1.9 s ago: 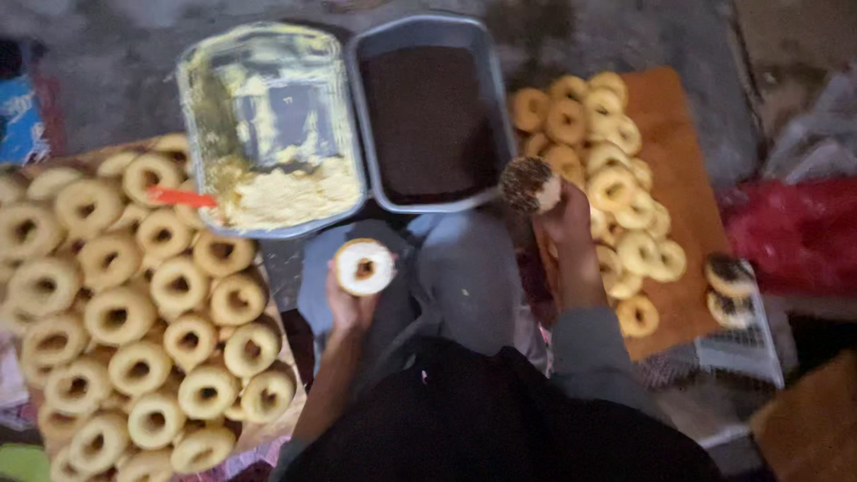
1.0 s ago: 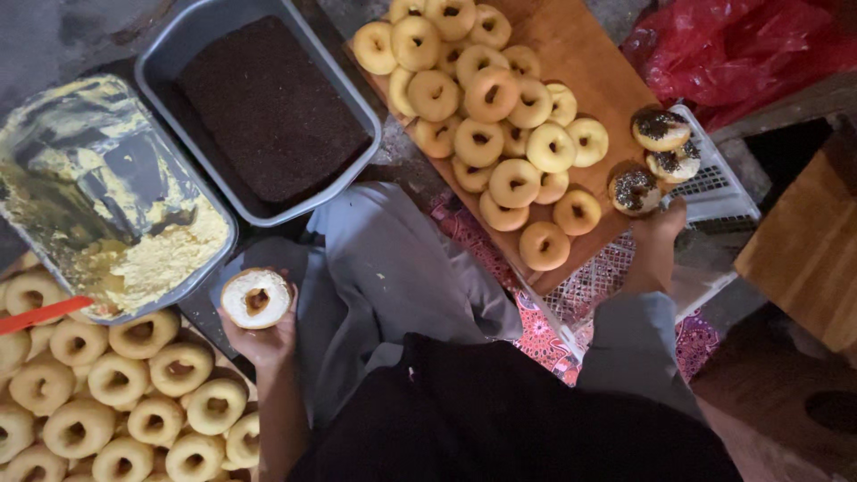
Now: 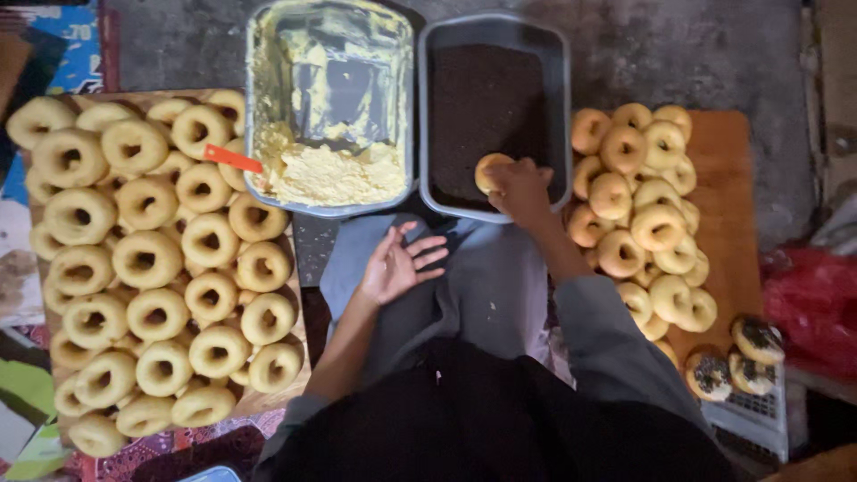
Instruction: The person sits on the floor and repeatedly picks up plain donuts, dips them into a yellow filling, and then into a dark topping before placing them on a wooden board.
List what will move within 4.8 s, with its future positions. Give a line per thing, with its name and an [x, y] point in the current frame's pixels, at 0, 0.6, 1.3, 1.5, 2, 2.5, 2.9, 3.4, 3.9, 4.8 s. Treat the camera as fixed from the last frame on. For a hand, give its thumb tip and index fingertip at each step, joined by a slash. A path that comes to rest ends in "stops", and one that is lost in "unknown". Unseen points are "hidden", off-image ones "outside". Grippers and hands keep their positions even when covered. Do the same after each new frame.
donut with cream and chocolate sprinkles: [708, 375] [708, 375] [708, 375] [724, 373] [729, 374] [722, 375] [716, 376] stops
ring donut with cream: [494, 173] [714, 328] [716, 341] stops
golden ring donut: [663, 353] [663, 353] [663, 353] [663, 353] [663, 353] [663, 353] [663, 353] [663, 353] [663, 353] [300, 268]
golden ring donut: [676, 361] [676, 361] [676, 361] [676, 361] [676, 361] [676, 361] [676, 361] [676, 361] [633, 369] [323, 279]
left hand: [392, 231]/[416, 225] [361, 227]/[395, 222] [362, 227]/[393, 221] [363, 228]/[395, 221] [364, 227]/[396, 220] [359, 228]/[392, 220] [364, 230]/[397, 221] [366, 229]/[398, 223] [371, 231]/[402, 224] [307, 267]/[296, 248]
right hand: [511, 182]/[512, 171] [738, 350]/[746, 342] [743, 361]/[772, 375] [688, 359]/[773, 386] [691, 360]/[768, 383] [692, 336]/[766, 333] [701, 335]/[773, 347] [665, 318]/[669, 320] [621, 369]/[648, 359] [337, 290]/[344, 260]

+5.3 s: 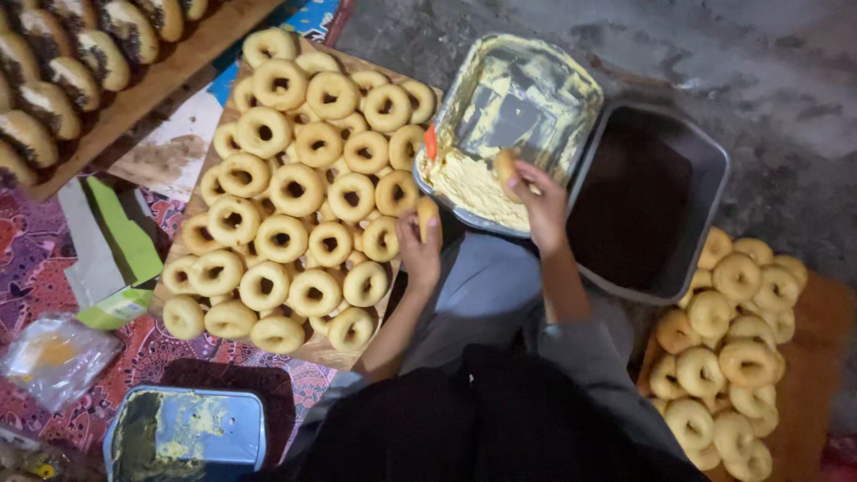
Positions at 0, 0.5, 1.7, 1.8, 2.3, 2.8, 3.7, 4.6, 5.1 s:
golden ring donut: [427, 218] [522, 242] [451, 247] [457, 250] [498, 272] [500, 271] [514, 272] [644, 273] outside
golden ring donut: [508, 173] [579, 217] [498, 247] [493, 256] [642, 248] [700, 330] outside outside outside
left hand: [436, 218]/[418, 208] [511, 231]/[517, 226] [423, 235]/[459, 230] [442, 238]/[476, 236] [484, 255]/[514, 255] [493, 255]/[520, 253] [515, 260]/[542, 262] [531, 257]/[556, 265] [560, 250]/[577, 261]
right hand: [513, 184]/[518, 167] [582, 231]/[594, 212] [480, 281]/[484, 256] [497, 278]/[504, 251] [639, 247]/[649, 235] [730, 345]/[715, 320] outside [678, 275]/[671, 262] outside

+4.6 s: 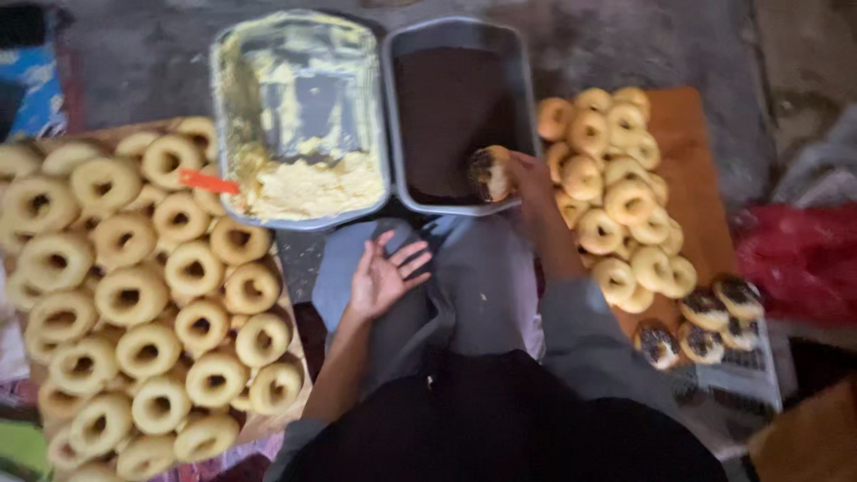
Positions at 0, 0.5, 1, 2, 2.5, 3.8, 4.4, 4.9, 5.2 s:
golden ring donut: [491, 173] [631, 342] [614, 356] [610, 341] [595, 339] [611, 359] [635, 350] stops
left hand: [365, 242]/[392, 233] [387, 217]/[410, 215] [394, 221]/[411, 227] [388, 229]/[406, 225] [368, 233]/[389, 227] [365, 236]/[387, 228] [354, 241]/[378, 231] [350, 248]/[372, 236] [358, 245]/[379, 231]
right hand: [504, 165]/[496, 155] [655, 350]/[654, 336] [655, 371]/[643, 363] [646, 357]/[634, 339] [653, 352]/[652, 353] [572, 361]/[632, 362] [645, 310]/[654, 315] [643, 271]/[648, 270] [628, 268]/[631, 268]

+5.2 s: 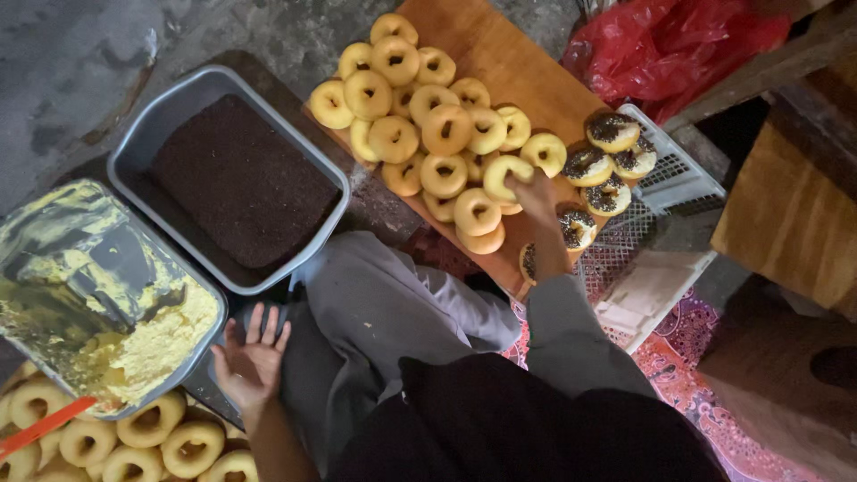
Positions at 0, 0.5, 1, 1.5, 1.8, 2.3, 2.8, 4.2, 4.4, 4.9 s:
golden ring donut: [508, 177] [525, 160] [324, 310] [82, 405] outside [107, 392] [117, 461] [226, 374] [227, 346] [306, 213]
golden ring donut: [544, 154] [545, 167] [333, 353] outside outside outside outside [168, 400] [168, 400] [243, 368]
left hand: [213, 350]/[231, 322] [216, 350]/[234, 322] [318, 319]/[340, 292] [176, 452]/[190, 413] [154, 459]/[162, 419] [167, 455]/[160, 424] [149, 464]/[154, 429] [217, 363]/[241, 336] [210, 366]/[226, 336] [263, 361]/[272, 336]
right hand: [509, 182]/[517, 178] [529, 152]/[538, 140] [351, 284]/[341, 268] [142, 381]/[117, 377] [176, 421]/[149, 428] [171, 382]/[141, 384] [190, 419]/[173, 404] [272, 368]/[228, 369] [278, 376]/[218, 365] [313, 216]/[301, 205]

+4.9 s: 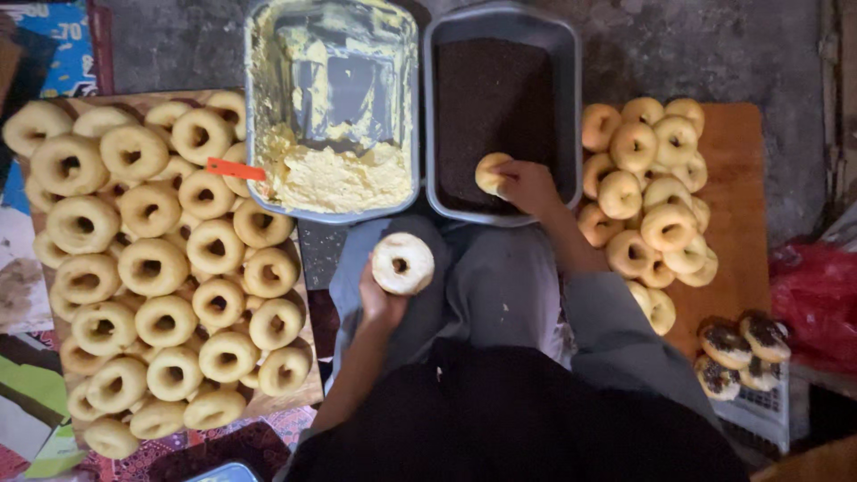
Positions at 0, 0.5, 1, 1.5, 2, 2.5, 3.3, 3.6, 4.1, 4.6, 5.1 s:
golden ring donut: [495, 174] [662, 245] [761, 286] [763, 295] stops
golden ring donut: [402, 264] [374, 247] [434, 239] [530, 160] [548, 188] [727, 305] [705, 302] [707, 301] [711, 298] stops
golden ring donut: [686, 253] [686, 253] [686, 253] [686, 253] [686, 253] [686, 253] [686, 253] [686, 253] [704, 244] [533, 315] [291, 190]
golden ring donut: [702, 266] [702, 266] [702, 266] [702, 266] [702, 266] [702, 266] [702, 266] [702, 266] [698, 260] [476, 278] [284, 280]
left hand: [370, 255]/[392, 241] [349, 234]/[374, 218] [420, 218]/[443, 213] [425, 212]/[428, 213] [384, 225]/[395, 222] [414, 210]/[430, 206] [395, 219]/[409, 217] [397, 220]/[413, 217] [377, 240]/[392, 234] [444, 247]/[486, 240] [248, 272]/[283, 252]
right hand: [500, 182]/[498, 165] [682, 269]/[681, 256] [786, 292]/[811, 291] [537, 163]/[529, 146] [585, 184]/[569, 166] [757, 316]/[768, 314] [687, 310]/[753, 278] [687, 281]/[751, 266] [696, 236]/[729, 227] [511, 306]/[503, 284] [306, 206]/[282, 182]

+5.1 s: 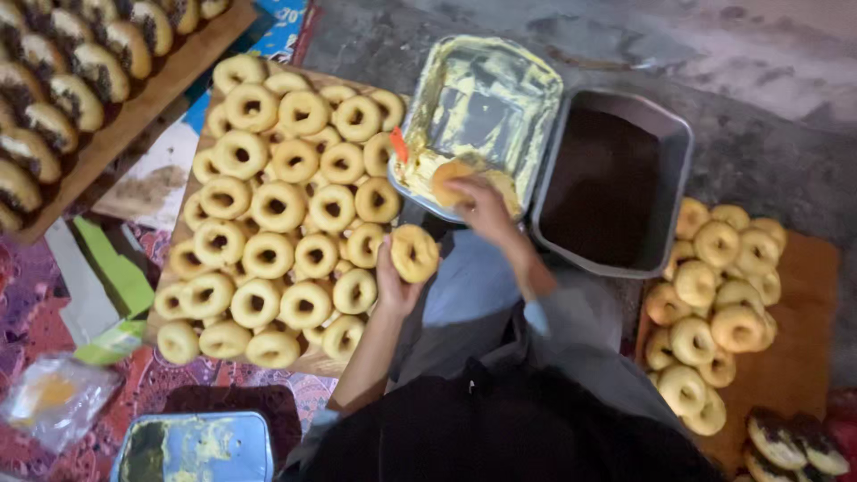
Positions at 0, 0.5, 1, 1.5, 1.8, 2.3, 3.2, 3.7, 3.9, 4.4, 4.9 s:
golden ring donut: [455, 183] [449, 181] [459, 226] [512, 261] [518, 255] [615, 240] [790, 465] outside [843, 425] stops
golden ring donut: [414, 253] [410, 238] [426, 237] [466, 248] [476, 247] [501, 278] [515, 272] [532, 270] [533, 272] [585, 319] [611, 226]
left hand: [384, 236]/[414, 232] [379, 229]/[405, 220] [408, 237]/[423, 221] [444, 253]/[460, 238] [456, 246]/[474, 232] [477, 272]/[494, 264] [497, 264]/[515, 253] [517, 261]/[531, 252] [515, 264]/[531, 255] [553, 293]/[552, 288] [508, 271]/[525, 265]
right hand: [455, 202]/[447, 176] [443, 204]/[433, 184] [463, 256]/[453, 228] [515, 288]/[500, 263] [530, 283]/[515, 258] [616, 249]/[616, 236] outside/[811, 481] outside [855, 426]/outside [606, 306]/[586, 294] [612, 233]/[612, 224]

